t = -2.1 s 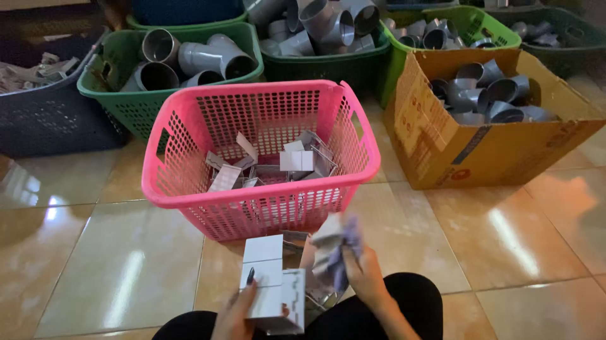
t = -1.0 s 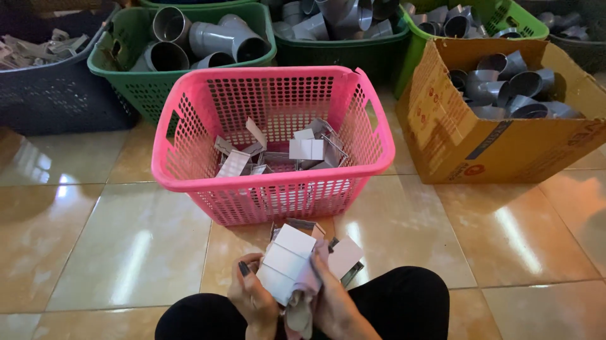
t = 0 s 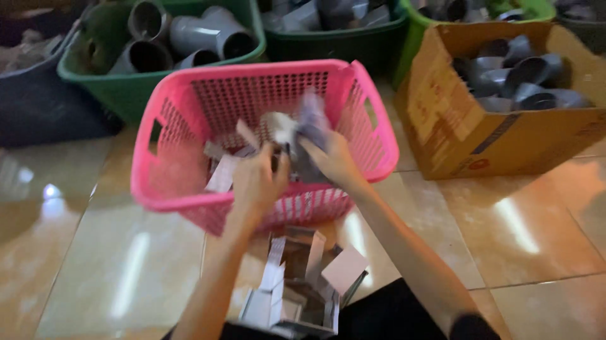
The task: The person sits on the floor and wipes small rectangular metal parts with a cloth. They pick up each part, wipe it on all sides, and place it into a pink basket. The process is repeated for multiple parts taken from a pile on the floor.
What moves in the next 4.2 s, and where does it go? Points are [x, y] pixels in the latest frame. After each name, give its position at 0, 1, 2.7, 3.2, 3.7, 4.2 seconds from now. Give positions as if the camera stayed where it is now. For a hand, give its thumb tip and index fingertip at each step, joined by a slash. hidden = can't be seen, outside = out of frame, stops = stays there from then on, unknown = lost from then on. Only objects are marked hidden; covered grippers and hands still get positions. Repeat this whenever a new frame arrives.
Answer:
purple and pink cloth: [305, 137] [288, 92] [344, 236] [354, 256] [345, 231] [326, 271]
grey U-shaped bracket: hidden hidden hidden hidden [274, 284] [295, 280]
left hand: [284, 158]/[276, 155] [272, 130]/[249, 124] unknown
right hand: [298, 143]/[302, 136] [302, 104]/[312, 93] [344, 247]/[341, 226] [368, 249]/[348, 223] [358, 249]/[337, 244] [336, 283]/[338, 278]

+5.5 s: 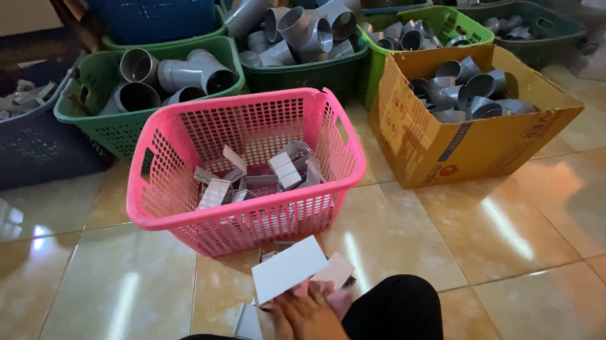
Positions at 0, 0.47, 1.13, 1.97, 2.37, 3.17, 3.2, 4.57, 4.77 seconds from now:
purple and pink cloth: [327, 297] [322, 284] [308, 286] [333, 288] [317, 298] [390, 239] [391, 245] [355, 233] [331, 261]
grey U-shaped bracket: hidden hidden [278, 278] [304, 277] [297, 270] [287, 286] [287, 287] [300, 272] [276, 278]
right hand: [285, 302]/[288, 289] [273, 320]/[285, 301] [301, 310]/[299, 278] [344, 286]/[321, 276] [309, 289]/[308, 285] [403, 241]/[388, 233] [400, 243]/[384, 235] [352, 232]/[361, 235] [342, 264]/[338, 252]

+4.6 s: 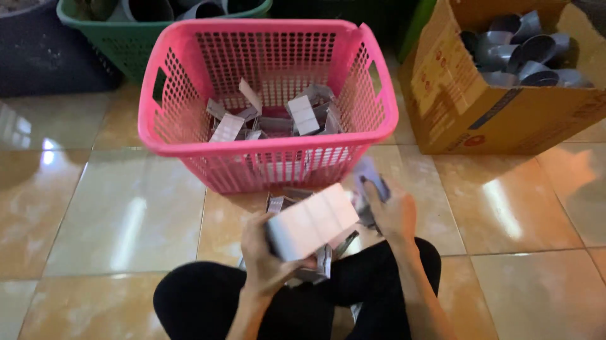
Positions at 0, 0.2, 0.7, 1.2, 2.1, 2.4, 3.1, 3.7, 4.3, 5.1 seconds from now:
purple and pink cloth: [367, 194] [339, 217] [340, 249] [330, 232] [355, 221] [285, 226] [331, 186] [333, 160] [299, 120] [350, 108]
grey U-shaped bracket: [311, 223] [282, 226] [309, 216] [306, 246] [283, 240] [298, 257] [293, 233] [339, 221] stops
grey U-shaped bracket: [303, 114] [303, 114] [303, 114] [303, 114] [303, 114] [303, 114] [303, 114] [303, 114] [314, 138] [318, 108]
left hand: [313, 257]/[277, 218] [251, 221]/[265, 226] [308, 263]/[299, 228] [295, 264]/[292, 243] [266, 230]/[275, 220] [277, 255]/[290, 219] [312, 258]/[299, 234] [279, 145]/[269, 132] [277, 143]/[261, 139] [277, 115]/[259, 112]
right hand: [366, 192]/[373, 196] [350, 221]/[347, 209] [334, 234]/[322, 227] [354, 222]/[334, 214] [375, 215]/[367, 218] [300, 233]/[298, 209] [333, 194]/[338, 181] [322, 173]/[335, 154] [300, 114]/[299, 110] [334, 105]/[349, 95]

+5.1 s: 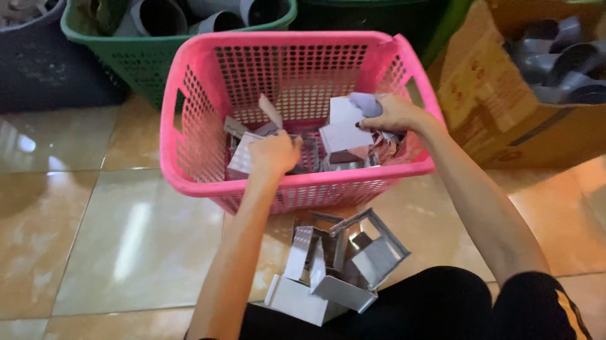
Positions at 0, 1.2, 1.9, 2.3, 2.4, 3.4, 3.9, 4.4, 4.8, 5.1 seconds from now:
purple and pink cloth: [377, 127] [321, 310] [313, 275] [332, 260] [333, 254] [342, 290] [327, 289] [326, 288] [332, 306] [319, 308]
grey U-shaped bracket: [345, 130] [287, 285] [314, 319] outside outside [324, 323] [303, 301] [291, 288] [282, 284] [276, 275]
left hand: [299, 138]/[277, 132] [276, 288]/[308, 255] [297, 284]/[324, 253] [323, 315]/[352, 286] [315, 311]/[349, 292] outside/[314, 284] unknown
right hand: [360, 125]/[374, 112] outside/[328, 307] [321, 314]/[317, 268] [346, 285]/[340, 262] [358, 269]/[349, 253] [361, 315]/[335, 292] [343, 323]/[334, 297] [333, 320]/[327, 295] [322, 326]/[325, 289] outside/[311, 313]

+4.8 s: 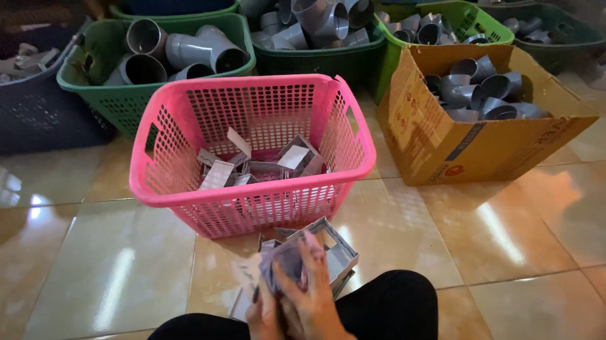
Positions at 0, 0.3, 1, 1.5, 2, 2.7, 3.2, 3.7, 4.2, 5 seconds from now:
purple and pink cloth: [286, 264] [277, 270] [294, 243] [352, 247] [328, 334] [313, 293] [303, 260] [331, 260] [317, 260] [308, 266]
grey U-shaped bracket: [258, 276] [249, 261] [262, 276] [310, 307] [291, 281] [277, 261] [281, 244] [329, 306] [322, 316] [281, 255]
left hand: [253, 292]/[268, 301] [258, 293]/[269, 273] [315, 306]/[304, 264] [307, 298]/[307, 274] [255, 262]/[267, 249] [257, 264]/[276, 255] [300, 285]/[285, 248] outside/[322, 285] outside/[313, 287] [263, 266]/[273, 256]
right hand: [277, 280]/[281, 251] [275, 308]/[269, 271] [296, 263]/[288, 238] [371, 225]/[352, 222] [308, 319]/[309, 304] [304, 289]/[311, 264] [297, 283]/[297, 245] [323, 243]/[317, 236] [324, 247]/[309, 234] [319, 268]/[309, 251]

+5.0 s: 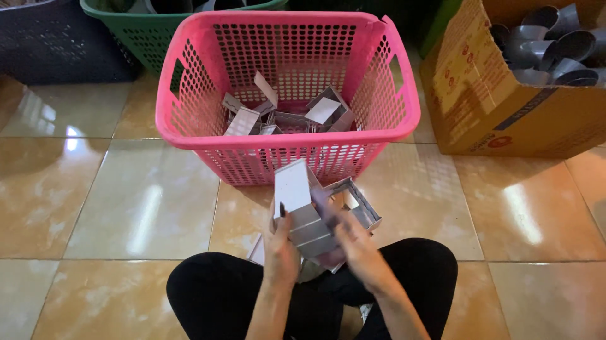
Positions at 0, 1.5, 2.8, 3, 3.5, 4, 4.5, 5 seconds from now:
purple and pink cloth: [328, 222] [349, 210] [340, 206] [325, 201] [320, 210] [327, 204] [387, 186] [367, 214]
grey U-shaped bracket: [301, 208] [316, 218] [306, 195] [304, 183] [300, 192] [297, 189] [322, 214] [318, 229]
left hand: [282, 216]/[293, 208] [308, 224]/[318, 215] [293, 222]/[316, 204] [280, 211]/[309, 200] [282, 209]/[310, 198] [296, 210]/[314, 193] [303, 224]/[313, 235] [266, 189]/[294, 192]
right hand: [339, 225]/[330, 208] [346, 236]/[353, 204] [322, 230]/[329, 195] [307, 240]/[314, 205] [312, 246]/[313, 209] [318, 238]/[320, 201] [420, 186]/[392, 172] [369, 223]/[364, 202]

